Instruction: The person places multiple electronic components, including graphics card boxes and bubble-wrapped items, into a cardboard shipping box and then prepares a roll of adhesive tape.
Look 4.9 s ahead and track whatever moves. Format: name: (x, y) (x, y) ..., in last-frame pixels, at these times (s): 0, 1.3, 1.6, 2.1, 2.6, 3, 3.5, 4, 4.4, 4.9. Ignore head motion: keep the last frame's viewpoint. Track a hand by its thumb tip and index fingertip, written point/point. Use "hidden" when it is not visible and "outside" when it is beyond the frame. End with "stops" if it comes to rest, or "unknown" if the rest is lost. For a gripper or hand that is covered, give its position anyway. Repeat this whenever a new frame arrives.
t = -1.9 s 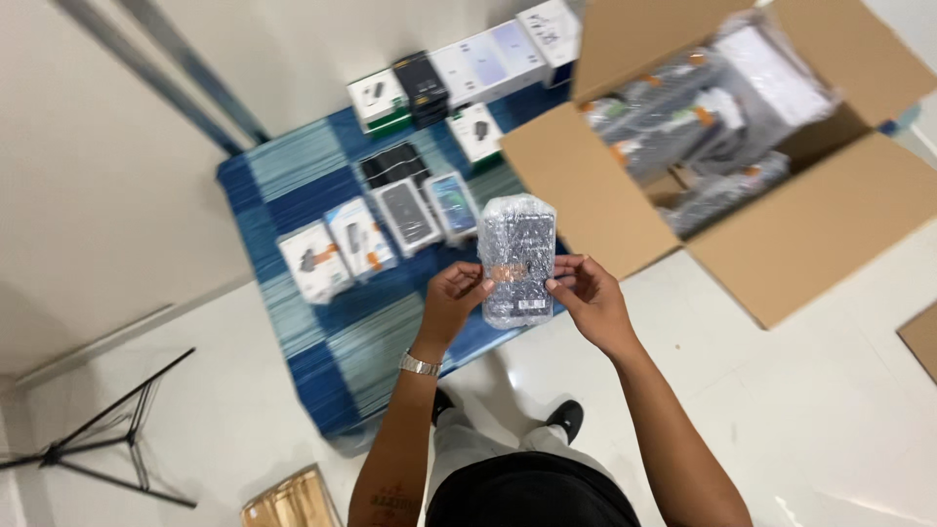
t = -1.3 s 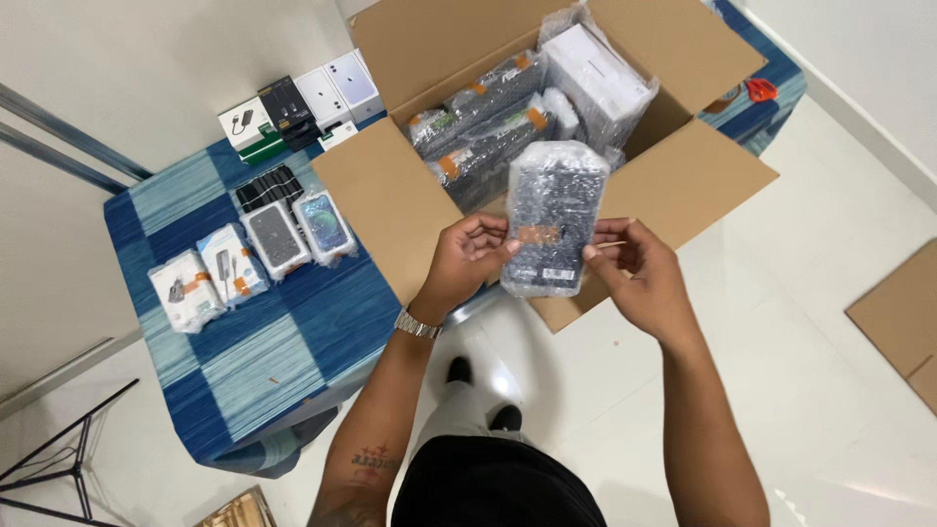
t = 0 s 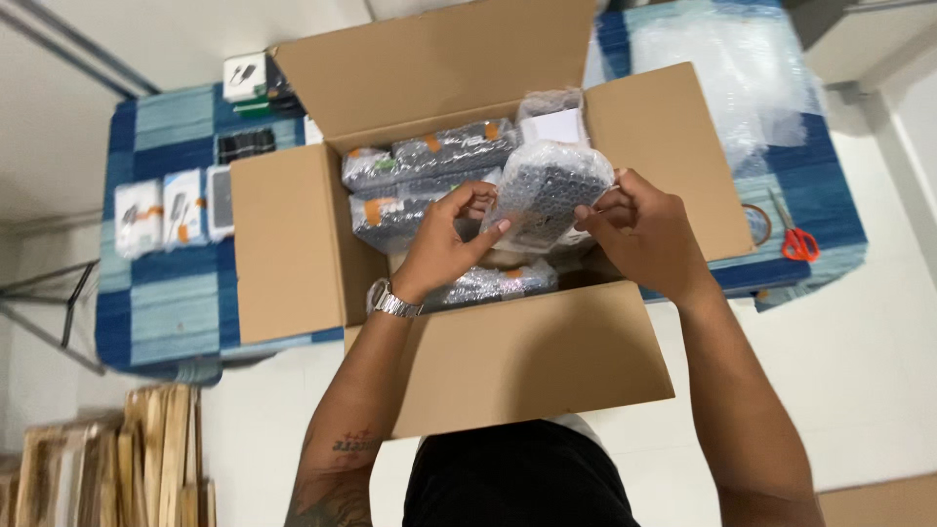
bubble-wrapped black box with barcode: (545, 198) (448, 285) (441, 279) (428, 272) (418, 268) stops
bubble-wrapped phone box with blue-green picture: (266, 207) (266, 207) (266, 207) (266, 207) (266, 207) (266, 207) (266, 207) (266, 207) (266, 207) (292, 210)
left hand: (505, 227)/(497, 198) (343, 249)/(343, 233) (349, 250)/(346, 234) (349, 246)/(354, 234) (340, 273)/(344, 261) (357, 313)/(362, 302) (255, 291)/(263, 283) (223, 263)/(234, 258) (285, 256)/(295, 256) (297, 243)/(297, 250)
right hand: (584, 214)/(593, 199) (463, 280)/(486, 274) (462, 278)/(484, 279) (457, 259)/(468, 260) (442, 286)/(453, 260) (455, 332)/(453, 304) (359, 319)/(353, 292) (213, 240)/(222, 222) (268, 189)/(263, 162) (303, 208)/(296, 165)

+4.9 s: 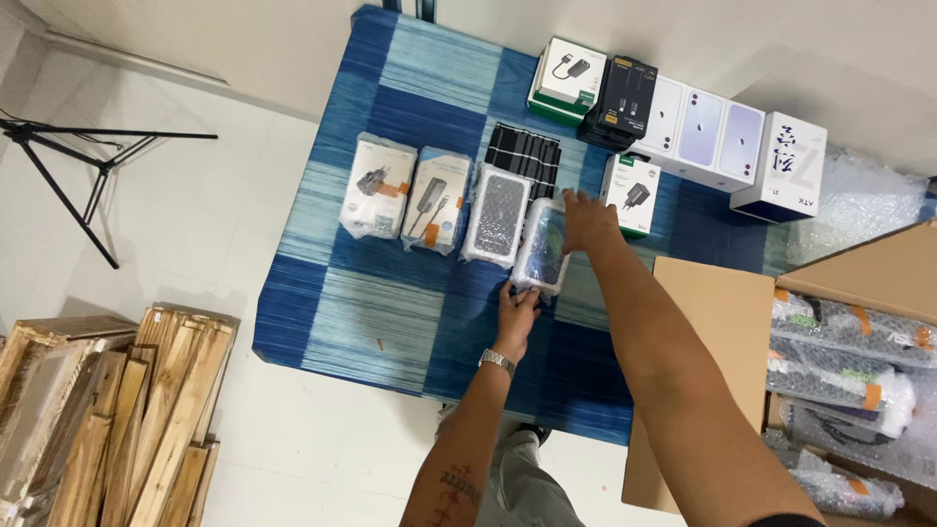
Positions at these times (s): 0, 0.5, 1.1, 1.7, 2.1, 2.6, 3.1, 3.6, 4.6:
bubble-wrapped phone box with blue-green picture: (545, 246) (546, 253) (642, 249) (818, 352) (901, 418) (855, 442) (733, 406) (718, 400) (752, 429)
left hand: (538, 288)/(509, 281) (535, 292)/(510, 285) (575, 276)/(546, 241) (738, 344)/(724, 290) (819, 413)/(817, 369) (800, 434)/(788, 384) (801, 404)/(814, 377) (727, 384)/(741, 361) (766, 394)/(762, 374)
right hand: (561, 251)/(568, 195) (566, 237)/(571, 202) (706, 255)/(723, 221) (894, 391)/(900, 370) outside (918, 473)/(900, 430) (772, 423)/(766, 398) (722, 398)/(726, 388) (805, 437)/(778, 407)

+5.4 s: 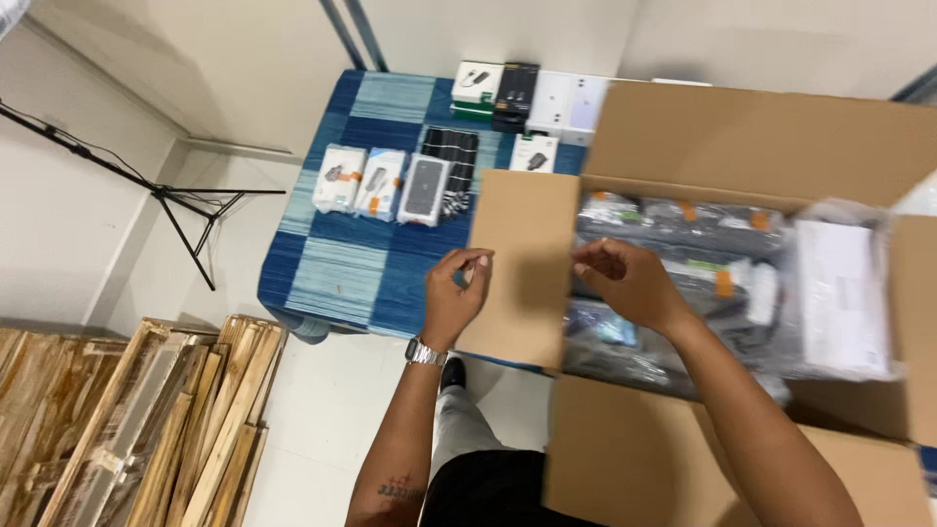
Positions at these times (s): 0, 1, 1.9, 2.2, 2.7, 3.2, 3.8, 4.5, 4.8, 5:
bubble-wrapped white phone box with black picture: (423, 190) (426, 195) (394, 80) (441, 70) (599, 150) (777, 267) (677, 314) (607, 334) stops
left hand: (483, 258)/(491, 252) (425, 216)/(409, 204) (371, 132)/(377, 119) (404, 132)/(406, 109) (527, 199)/(533, 164) (681, 274)/(691, 248) (607, 279)/(627, 271) (603, 284)/(612, 280) stops
right hand: (582, 272)/(580, 259) (437, 215)/(458, 217) (434, 131)/(439, 105) (471, 129)/(493, 79) (619, 156)/(665, 96) (860, 263)/(859, 247) (729, 323)/(726, 317) (633, 343)/(656, 357) (631, 341)/(655, 356) (639, 336)/(655, 335)

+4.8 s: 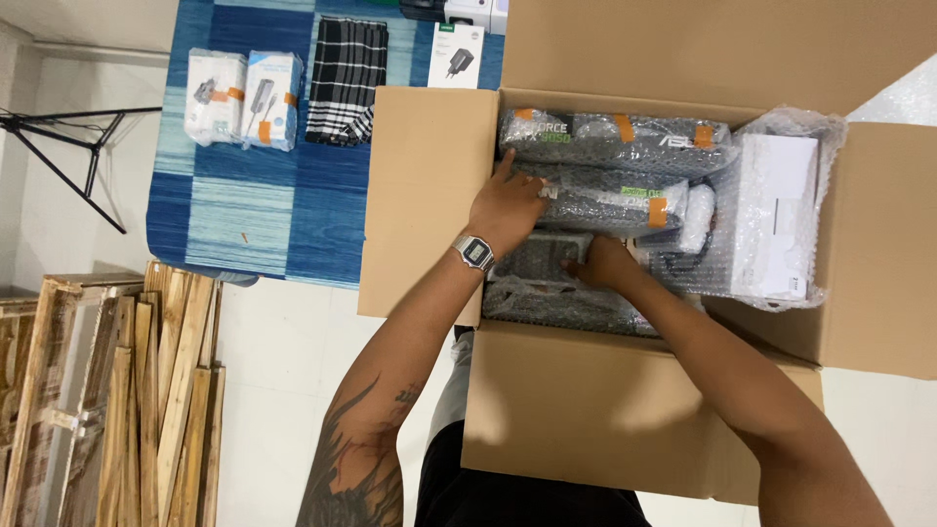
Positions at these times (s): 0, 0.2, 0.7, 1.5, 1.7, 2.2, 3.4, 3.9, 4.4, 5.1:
bubble-wrapped white and blue USB hub box: (271, 100) (271, 100) (271, 100) (271, 100) (271, 100) (266, 107) outside (398, 51) (597, 202) (556, 263)
left hand: (536, 206)/(542, 203) (529, 210)/(542, 202) (492, 235)/(501, 216) (250, 163)/(249, 155) (228, 162)/(228, 155) (265, 149)/(254, 156) (246, 60)/(249, 62) (324, 81)/(326, 62) (514, 191)/(511, 165) (548, 277)/(544, 272)
right hand: (567, 263)/(590, 277) (571, 262)/(589, 257) (589, 233)/(587, 219) (307, 143)/(306, 131) (260, 135)/(273, 131) (279, 146)/(314, 124) (270, 61)/(295, 40) (444, 80)/(463, 58) (682, 187)/(676, 166) (585, 260)/(599, 250)

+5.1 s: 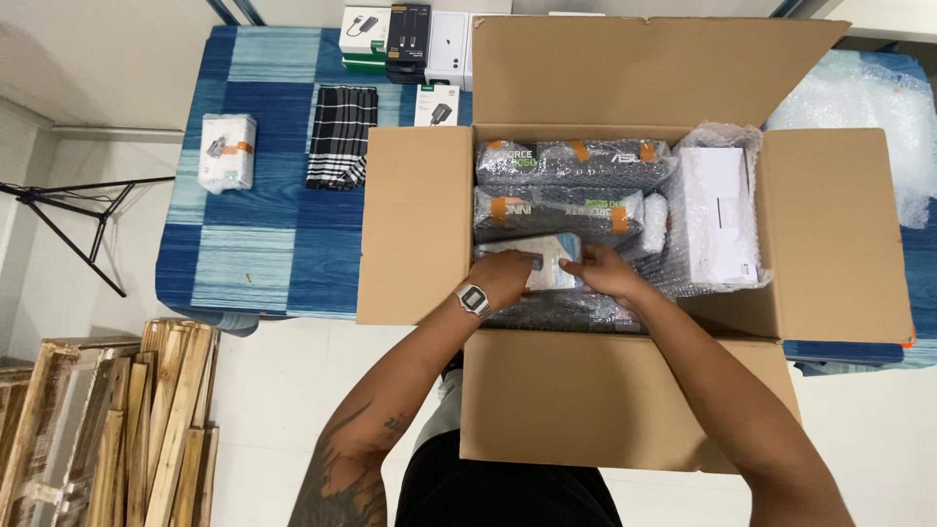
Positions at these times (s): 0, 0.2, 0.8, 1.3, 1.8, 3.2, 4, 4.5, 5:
bubble-wrapped white charger box: (227, 152) (227, 152) (227, 152) (227, 152) (227, 152) (227, 152) (234, 132) (267, 83) (456, 160)
left hand: (525, 280)/(522, 278) (520, 292)/(516, 293) (515, 291)/(510, 281) (518, 291)/(516, 276) (527, 279)/(534, 264) (201, 187)/(192, 177) (214, 157)/(215, 154) (218, 116)/(225, 101) (401, 203)/(398, 172)
right hand: (556, 261)/(570, 255) (555, 276)/(571, 276) (567, 265)/(573, 265) (571, 269)/(574, 257) (605, 250)/(619, 249) (252, 191)/(278, 176) (250, 150)/(264, 136) (282, 91)/(310, 87) (479, 178)/(501, 149)

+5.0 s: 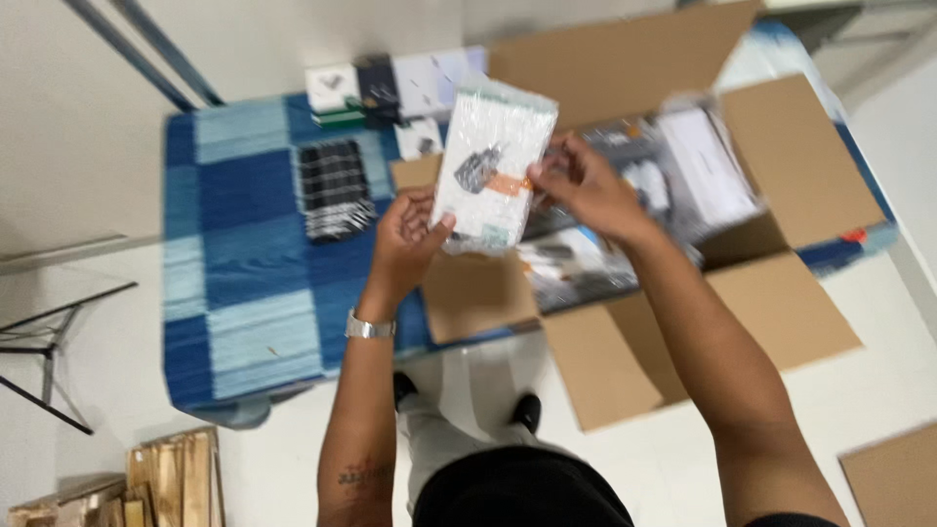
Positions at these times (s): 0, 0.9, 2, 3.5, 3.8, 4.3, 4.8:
bubble-wrapped white charger box: (493, 165) (681, 202) (787, 210) (624, 248) (617, 247) (609, 244) (634, 235)
left hand: (454, 216)/(438, 191) (627, 204)/(642, 174) (638, 287)/(638, 265) (607, 293)/(597, 272) (607, 293)/(597, 273) (601, 294)/(595, 274) (595, 250)/(586, 235)
right hand: (530, 171)/(536, 144) (741, 211)/(741, 194) (799, 232)/(768, 196) (649, 255)/(630, 237) (634, 242)/(619, 230) (618, 230)/(619, 235) (657, 228)/(648, 212)

